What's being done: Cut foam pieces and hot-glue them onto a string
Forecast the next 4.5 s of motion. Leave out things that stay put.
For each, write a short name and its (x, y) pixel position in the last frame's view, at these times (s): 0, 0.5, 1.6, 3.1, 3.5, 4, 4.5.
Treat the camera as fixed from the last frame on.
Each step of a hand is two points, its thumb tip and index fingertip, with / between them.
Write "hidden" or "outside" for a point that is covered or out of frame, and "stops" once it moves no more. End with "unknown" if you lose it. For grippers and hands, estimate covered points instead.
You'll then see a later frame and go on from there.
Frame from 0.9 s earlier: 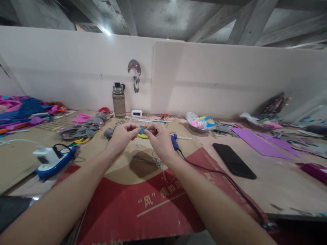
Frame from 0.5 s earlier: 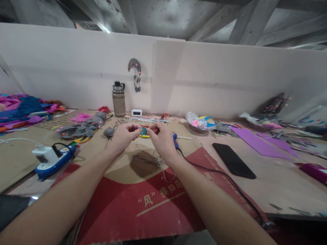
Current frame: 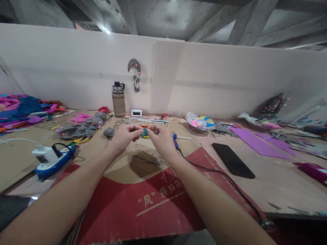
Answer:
small teal foam piece: (145, 132) (150, 129) (145, 135) (149, 136) stops
left hand: (144, 131)/(143, 133) (140, 125)/(143, 126) (143, 136)/(143, 136) (148, 137)/(149, 131) (136, 124)/(133, 129) (138, 125)/(137, 128) (135, 124)/(133, 128)
right hand: (148, 129)/(147, 131) (154, 128)/(153, 130) (147, 133)/(146, 135) (151, 135)/(152, 136) (155, 133)/(156, 134) stops

